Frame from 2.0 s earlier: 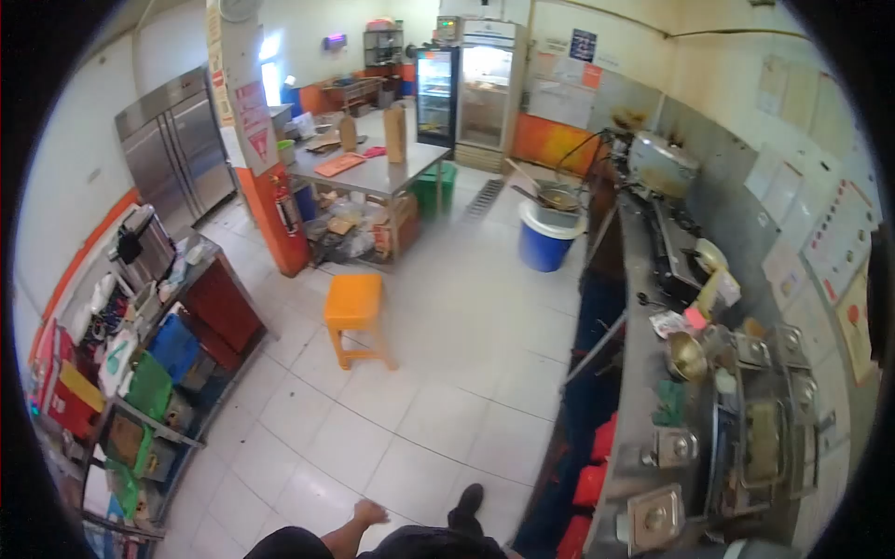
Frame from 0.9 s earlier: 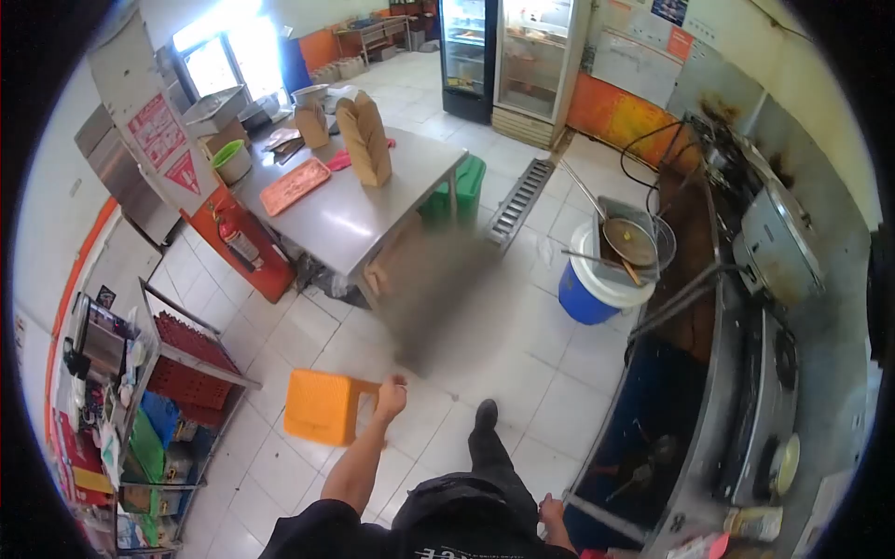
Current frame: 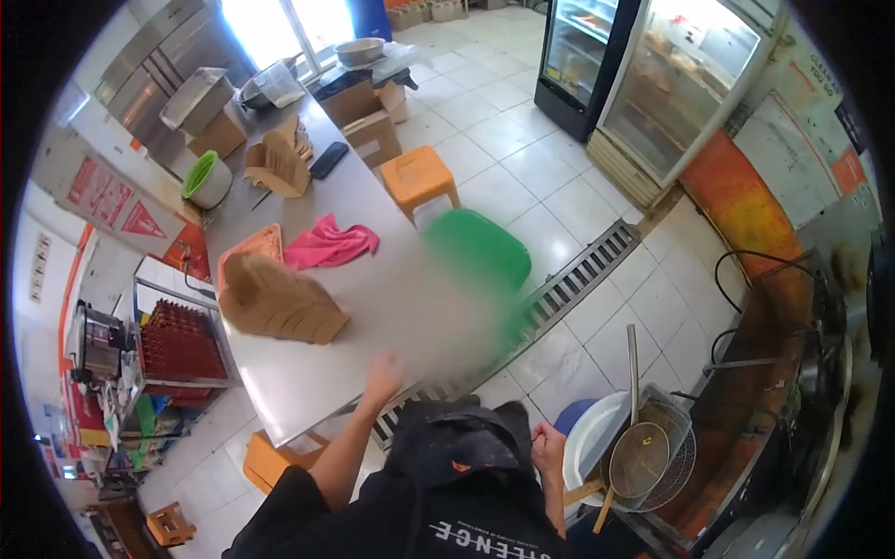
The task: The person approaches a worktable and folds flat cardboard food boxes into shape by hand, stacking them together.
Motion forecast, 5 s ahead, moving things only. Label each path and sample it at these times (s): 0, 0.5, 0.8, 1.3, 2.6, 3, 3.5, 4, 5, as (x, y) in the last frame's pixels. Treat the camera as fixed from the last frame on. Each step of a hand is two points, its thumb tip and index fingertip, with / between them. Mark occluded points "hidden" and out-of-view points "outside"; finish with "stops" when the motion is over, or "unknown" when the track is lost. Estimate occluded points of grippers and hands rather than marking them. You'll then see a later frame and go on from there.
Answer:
left hand: (404, 359)/(403, 365) (433, 248)/(409, 257) (423, 243)/(405, 250) (497, 192)/(501, 190) (426, 164)/(430, 178) (409, 165)/(415, 163) (373, 135)/(377, 138) (330, 167)/(333, 169) (332, 161)/(333, 165)
right hand: (545, 433)/(538, 437) (641, 210)/(638, 213) (630, 187)/(627, 187) (605, 136)/(604, 138) (415, 95)/(416, 96) (322, 116)/(318, 122) (325, 123)/(309, 132) (330, 134)/(311, 143) (318, 136)/(313, 136)

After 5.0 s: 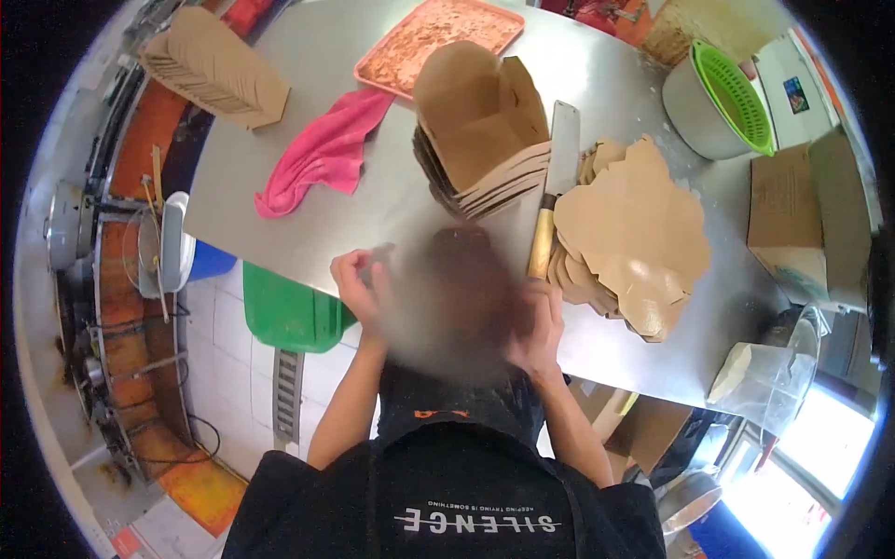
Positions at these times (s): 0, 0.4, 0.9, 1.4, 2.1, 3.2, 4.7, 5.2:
black smartphone: (464, 284) (464, 284) (464, 284) (464, 284) (464, 284) (464, 284) (464, 294) (649, 397)
left hand: (377, 263)/(369, 256) (373, 269)/(369, 265) (353, 286)/(371, 292) (363, 288)/(377, 287) (431, 297)/(418, 254) (397, 308)/(391, 269) (381, 314)/(385, 288) (364, 348)/(370, 333)
right hand: (510, 311)/(521, 300) (553, 320)/(547, 327) (542, 327)/(536, 328) (614, 379)/(608, 373) (562, 326)/(561, 321) (501, 334)/(499, 324) (460, 331)/(515, 295) (621, 412)/(670, 416)

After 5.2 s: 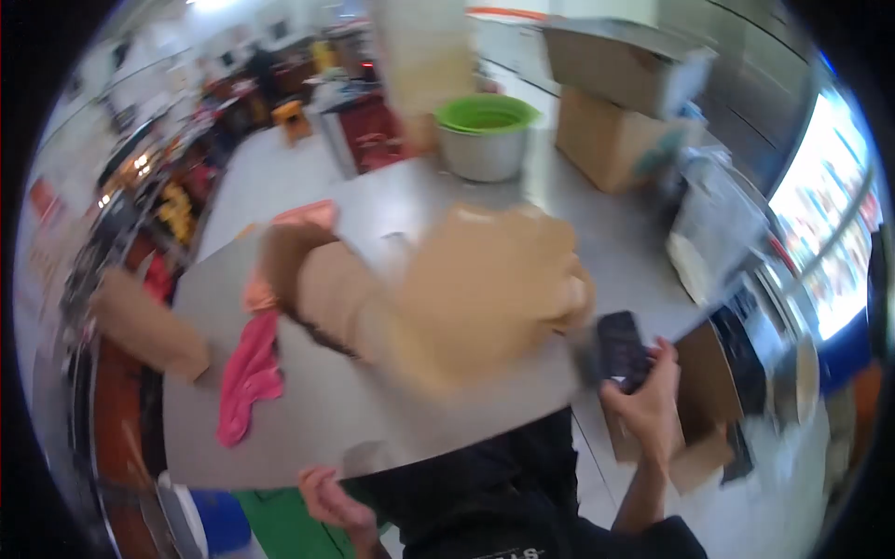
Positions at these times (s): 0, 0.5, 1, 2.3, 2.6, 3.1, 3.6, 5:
black smartphone: (621, 351) (619, 292) (612, 329) stops
brown cardboard food box blank: (496, 279) (496, 279) (489, 262) (478, 245) (470, 133) (424, 166) (453, 184) (468, 214)
left hand: (323, 485)/(325, 473) (327, 483)/(339, 482) (334, 444)/(327, 438) (363, 437)/(350, 430) (361, 442)/(344, 435) (255, 396)/(124, 313) (381, 251)/(366, 212) (267, 288)/(310, 196)
right hand: (608, 385)/(655, 340) (615, 317)/(649, 283) (515, 301)/(516, 275) (489, 273)/(490, 265) (508, 164)/(505, 162) (583, 162)/(594, 125) (527, 168)/(548, 108) (465, 313)/(453, 288)

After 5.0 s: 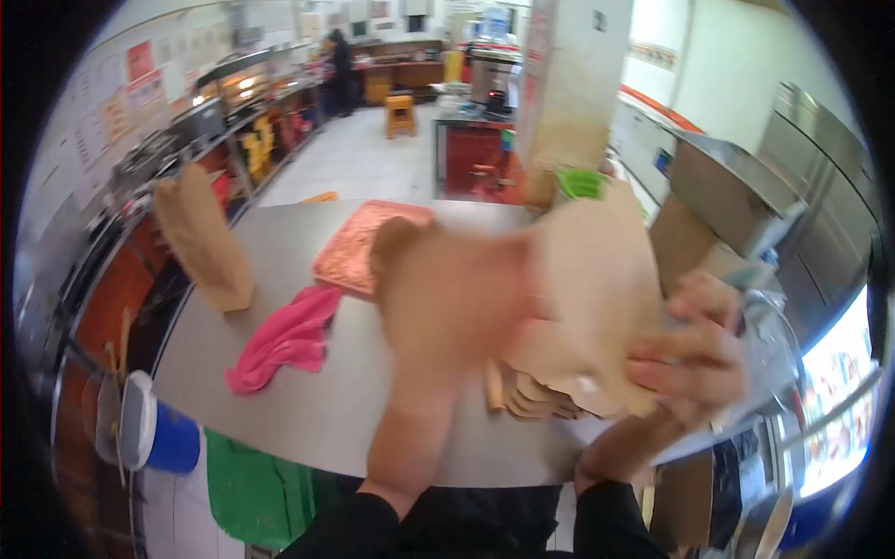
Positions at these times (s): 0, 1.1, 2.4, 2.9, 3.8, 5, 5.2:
brown cardboard food box blank: (587, 293) (560, 319) (588, 331) (600, 337) (580, 317) (659, 244) (657, 234)
left hand: (490, 311)/(543, 244) (556, 285)/(555, 251) (597, 288)/(609, 271) (616, 309)/(635, 292) (614, 294)/(612, 249) (626, 330)/(615, 304) (623, 336)/(622, 301)
right hand: (632, 392)/(636, 373) (628, 298)/(626, 286) (659, 320)/(663, 310) (679, 336)/(677, 341) (667, 322)/(669, 311) (650, 310)/(679, 280) (640, 318)/(680, 270)

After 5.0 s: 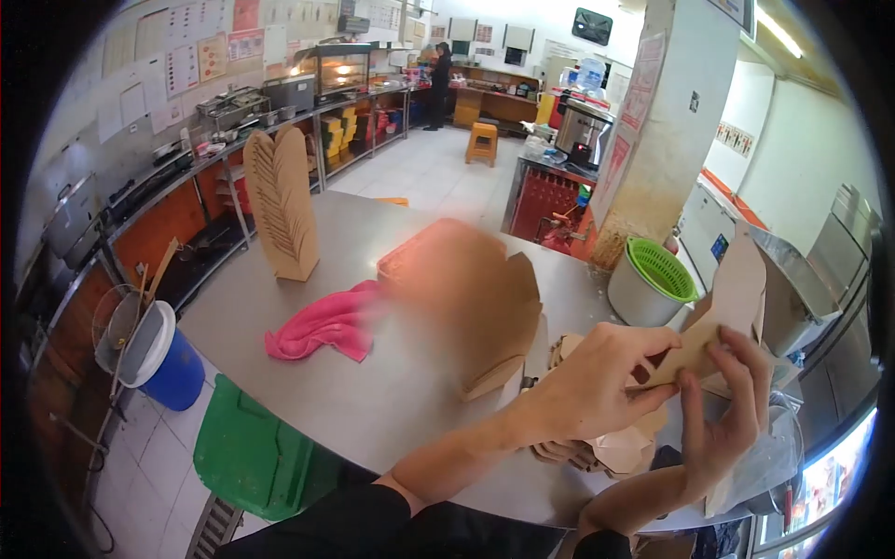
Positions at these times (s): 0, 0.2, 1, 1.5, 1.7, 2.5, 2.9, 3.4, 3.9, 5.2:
brown cardboard food box blank: (716, 321) (717, 313) (694, 328) (671, 348) (687, 351) (692, 301) (686, 289) (677, 280) (674, 281) (686, 307)
left hand: (676, 386)/(672, 363) (673, 390)/(679, 361) (687, 387)/(661, 361) (686, 385)/(693, 345) (695, 389)/(697, 366) (703, 393)/(712, 363) (693, 386)/(701, 349) (687, 361)/(693, 335) (678, 330)/(682, 314) (672, 399)/(690, 352)
right hand: (696, 375)/(724, 354) (687, 380)/(727, 346) (700, 401)/(721, 371) (678, 436)/(685, 418) (685, 410)/(703, 417) (706, 396)/(706, 403) (707, 383)/(704, 385) (688, 369)/(700, 381) (690, 369)/(709, 373) (707, 373)/(733, 372)

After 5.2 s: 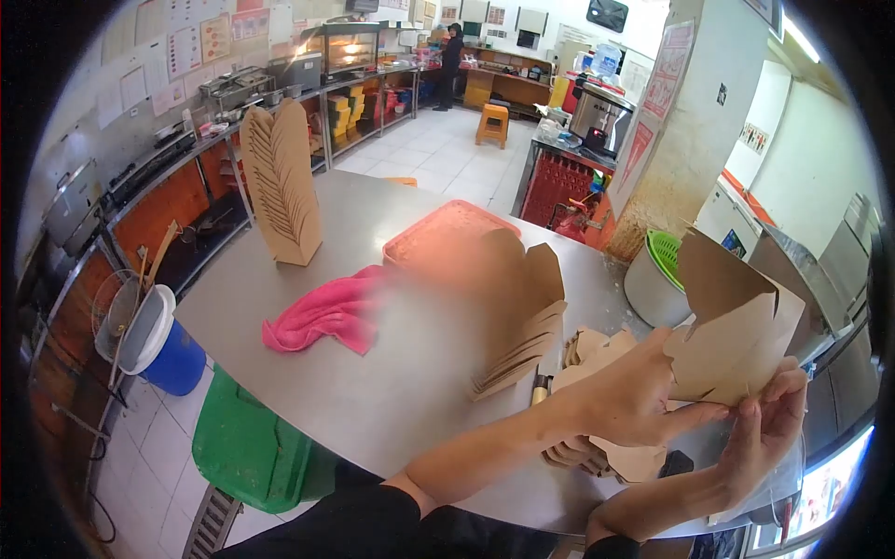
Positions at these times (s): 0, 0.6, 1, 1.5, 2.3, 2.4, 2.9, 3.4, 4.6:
brown cardboard food box blank: (733, 324) (731, 313) (749, 335) (724, 361) (745, 344) (753, 343) (760, 311) (741, 345) (697, 381)
left hand: (710, 426)/(733, 376) (728, 402)/(735, 377) (730, 429)/(737, 412) (678, 458)/(687, 430) (696, 427)/(742, 352) (696, 429)/(744, 356) (713, 395)/(733, 357) (676, 370)/(695, 359) (677, 330)/(674, 296)
right hand: (749, 401)/(770, 397) (748, 386)/(762, 397) (769, 417)/(768, 419) (772, 424)/(780, 382) (716, 410)/(779, 359) (722, 409)/(785, 362) (726, 384)/(775, 344) (733, 394)/(766, 371) (746, 394)/(763, 386)

